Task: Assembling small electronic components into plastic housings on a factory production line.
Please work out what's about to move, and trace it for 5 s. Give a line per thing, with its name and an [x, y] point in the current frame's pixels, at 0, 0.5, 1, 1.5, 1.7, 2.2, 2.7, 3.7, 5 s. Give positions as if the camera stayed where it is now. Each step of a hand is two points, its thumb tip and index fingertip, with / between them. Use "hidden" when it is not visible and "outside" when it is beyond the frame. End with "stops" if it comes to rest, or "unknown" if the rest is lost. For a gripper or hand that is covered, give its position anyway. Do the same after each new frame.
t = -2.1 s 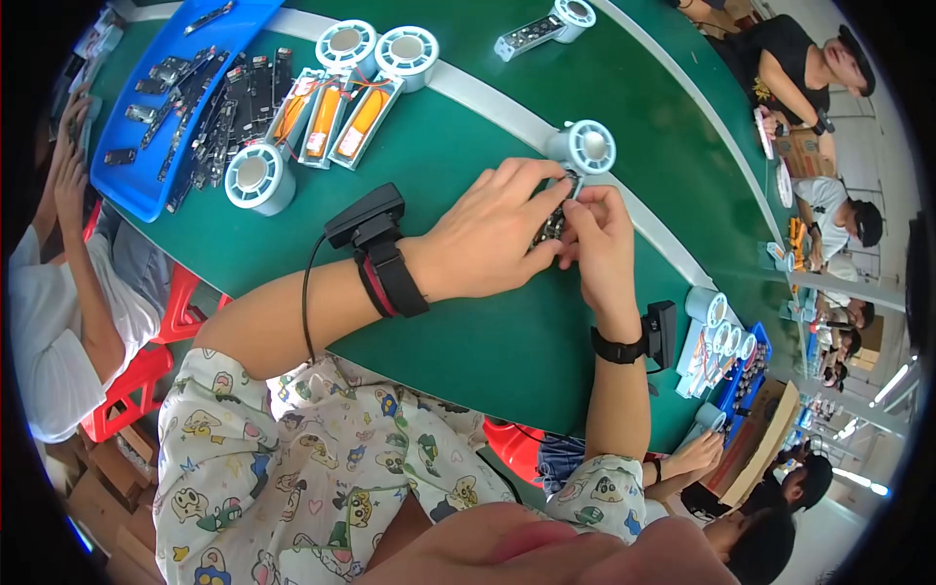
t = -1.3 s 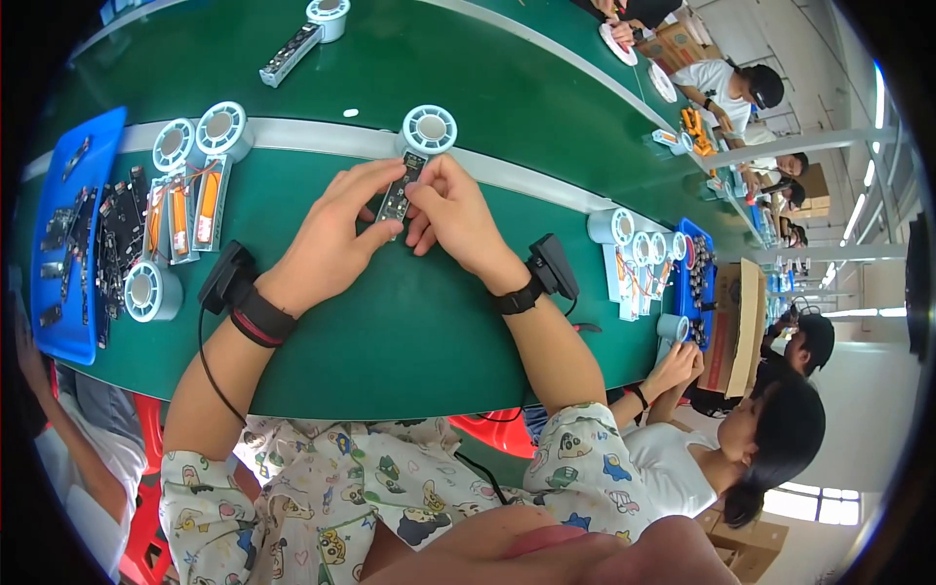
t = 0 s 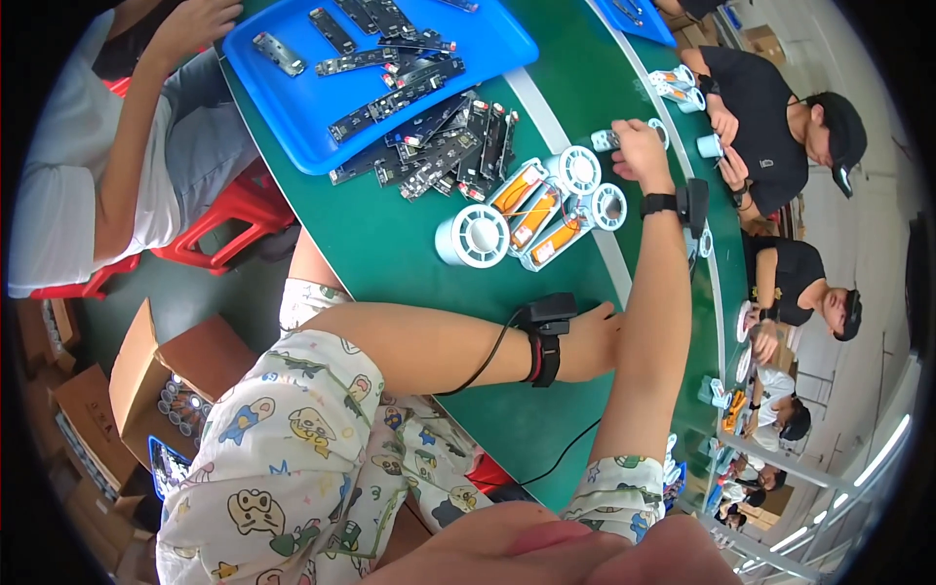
light blue fan housing with circuit board: [632, 137] [621, 101] [621, 101] [621, 101] [621, 101] [621, 101] hidden hidden hidden
light blue fan housing with orange battery: [576, 228] [576, 228] [606, 275] [588, 300] [599, 310] [629, 340] [647, 379] stops
light blue fan housing with orange battery: [553, 200] [553, 200] [579, 261] stops
narrow black circuit board: hidden hidden hidden [505, 152] [522, 147] [659, 360] [640, 330] [619, 322] [609, 322]
left hand: [606, 356]/[609, 348] [606, 354]/[609, 348] [610, 383]/[618, 372] [587, 367]/[613, 342] [615, 349]/[635, 330] [610, 373]/[614, 369] [645, 350]/[658, 323] [623, 335]/[628, 317] [612, 333]/[623, 320]
right hand: [614, 118]/[617, 127] [569, 157]/[582, 125] [595, 225]/[606, 195] [504, 115]/[510, 115] [528, 105]/[537, 109] [694, 354]/[699, 339] [658, 331]/[663, 321] [621, 334]/[627, 329] [618, 334]/[624, 329]

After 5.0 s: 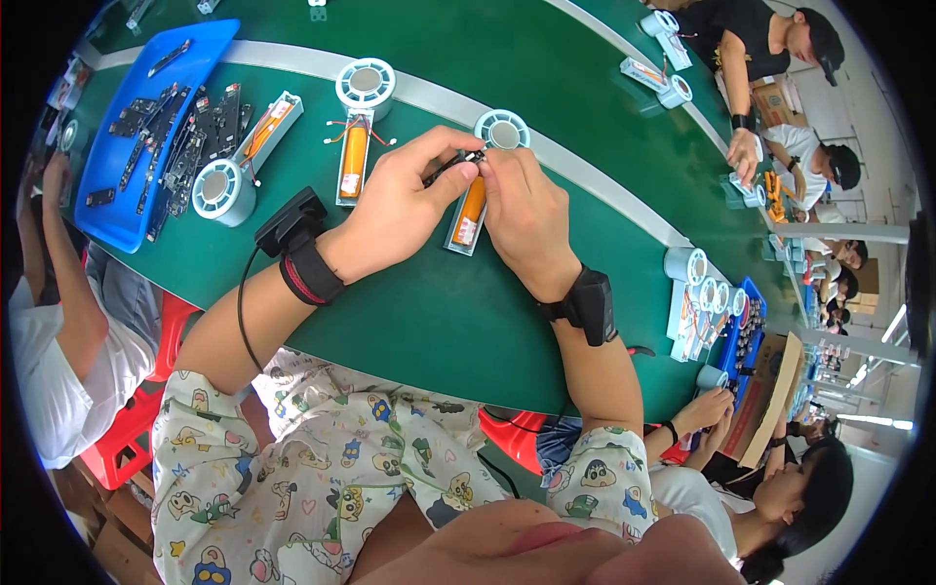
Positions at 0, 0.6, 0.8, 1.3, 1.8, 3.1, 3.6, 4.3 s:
narrow black circuit board: [459, 161] [470, 159] [471, 164] [471, 160] [464, 157] [461, 168] [478, 173] [482, 185]
left hand: [469, 170]/[477, 147] [476, 169]/[487, 153] [466, 173]/[479, 161] [471, 160]/[483, 154] [457, 154]/[475, 145] [477, 176]/[490, 150] [475, 188]/[487, 155] [472, 198]/[486, 165]
right hand: [487, 167]/[487, 156] [487, 168]/[494, 161] [489, 169]/[496, 162] [495, 164]/[497, 155] [465, 198]/[464, 189] [505, 171]/[506, 163] [493, 179]/[488, 168] [498, 154]/[490, 136]

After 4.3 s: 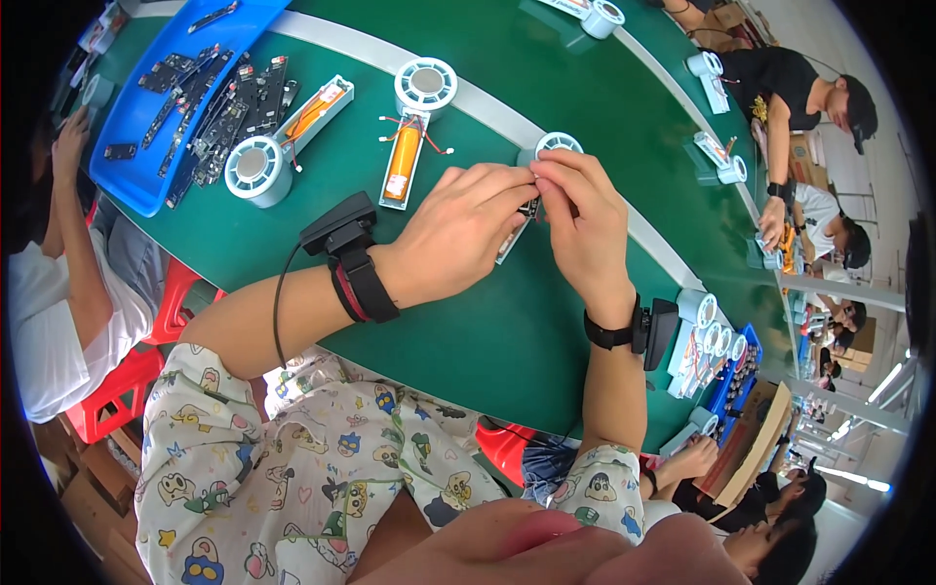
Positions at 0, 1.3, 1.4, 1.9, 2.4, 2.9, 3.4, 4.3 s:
light blue fan housing with orange battery: [538, 187] [538, 187] [538, 187] [538, 187] [538, 187] [538, 187] [538, 187] [537, 206]
narrow black circuit board: [526, 206] [531, 210] [530, 209] [521, 205] [523, 203] [514, 204] [514, 206] [523, 250]
left hand: [514, 217]/[534, 188] [505, 215]/[538, 197] [502, 215]/[536, 196] [515, 197]/[526, 173] [525, 196]/[524, 180] [528, 200]/[517, 187] stops
right hand: [546, 178]/[542, 160] [541, 206]/[550, 197] [538, 207]/[547, 197] [539, 206]/[543, 197] [544, 189]/[548, 182] [544, 202]/[547, 186] [543, 204]/[546, 189] [549, 200]/[550, 196]

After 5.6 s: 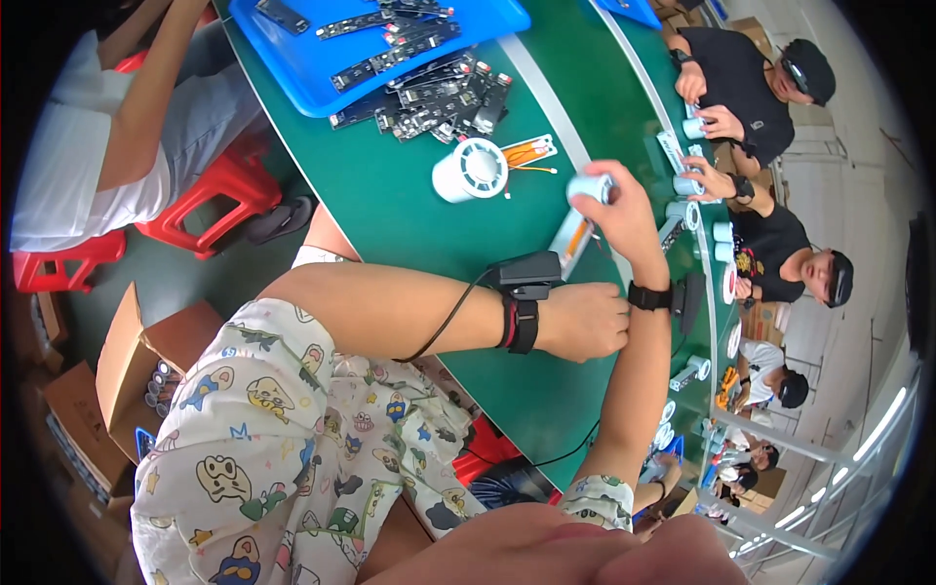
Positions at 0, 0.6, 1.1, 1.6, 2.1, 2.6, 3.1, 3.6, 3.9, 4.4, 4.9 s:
light blue fan housing with orange battery: [582, 219] [606, 257] [624, 288] [619, 304] stops
narrow black circuit board: hidden hidden [630, 212] [636, 226] [619, 261] [618, 282] [611, 283] [608, 285] [606, 286] [597, 283] [591, 294]
left hand: [601, 338]/[605, 332] [613, 309]/[629, 290] [612, 280]/[625, 267] [642, 248]/[631, 253] [617, 266]/[607, 268] [617, 290]/[611, 283] [617, 300]/[608, 287] [611, 302]/[600, 298] [609, 297]/[598, 293] [591, 296]/[584, 286] [594, 307]/[582, 296]
right hand: [576, 202]/[590, 173] [490, 90]/[502, 73] [681, 210]/[679, 198] [655, 268]/[661, 263] [585, 299]/[590, 289] [617, 294]/[622, 287] [624, 297]/[634, 291] [620, 299]/[623, 299] [618, 297]/[628, 296] [608, 299]/[620, 297] [596, 310]/[610, 305]

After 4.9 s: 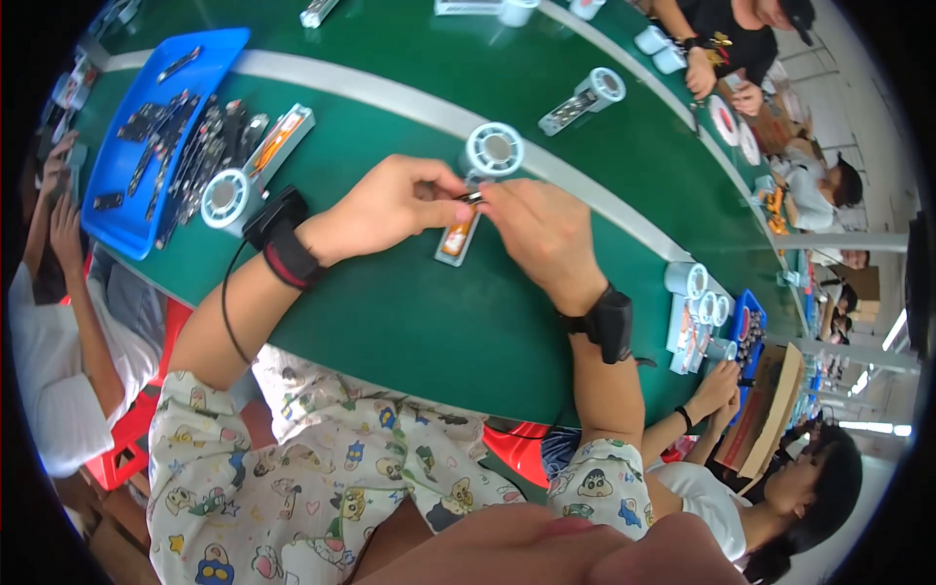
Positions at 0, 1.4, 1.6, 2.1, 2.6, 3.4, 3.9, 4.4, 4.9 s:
narrow black circuit board: [464, 197] [456, 184] [456, 185] [455, 194] [471, 197] [489, 203] [476, 202] [479, 208] [468, 199]
left hand: [470, 210]/[464, 205] [464, 196]/[474, 172] [465, 198]/[476, 173] [467, 205]/[476, 179] [464, 219]/[467, 191] [475, 221]/[487, 189] [468, 219]/[483, 184] [465, 226]/[479, 191] [463, 216]/[473, 188]
right hand: [488, 208]/[492, 195] [511, 186]/[513, 161] [506, 190]/[504, 162] [503, 198]/[508, 161] [493, 204]/[502, 171] [512, 180]/[507, 164] [496, 183]/[491, 160] [494, 183]/[484, 165] [501, 185]/[501, 176]

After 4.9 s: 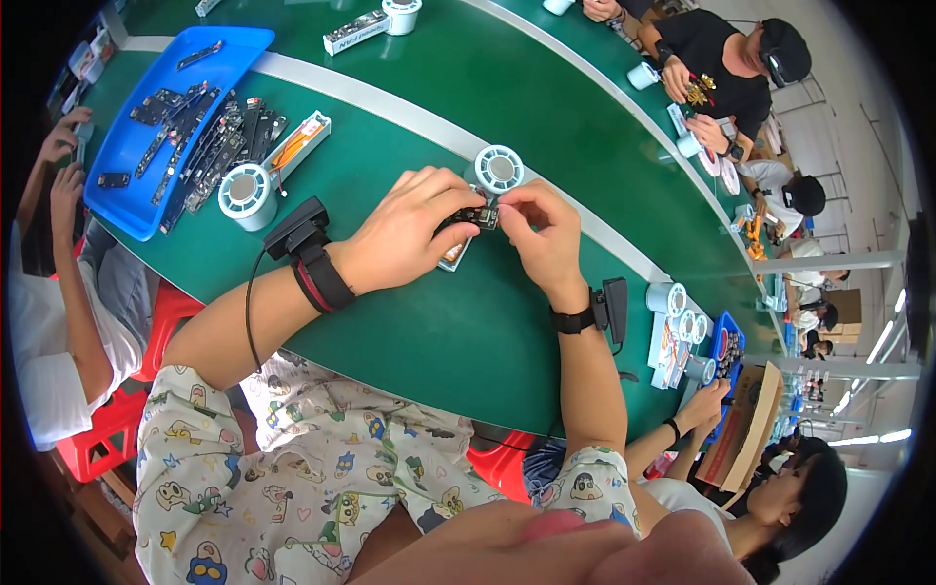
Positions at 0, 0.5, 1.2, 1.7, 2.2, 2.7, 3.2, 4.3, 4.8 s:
right hand: [501, 205]/[502, 197] [494, 205]/[487, 180] [493, 201]/[484, 190] [493, 203]/[484, 193] [499, 205]/[489, 202] [499, 203]/[484, 200] [505, 203]/[490, 204] [500, 213]/[491, 217] [500, 213]/[490, 215]

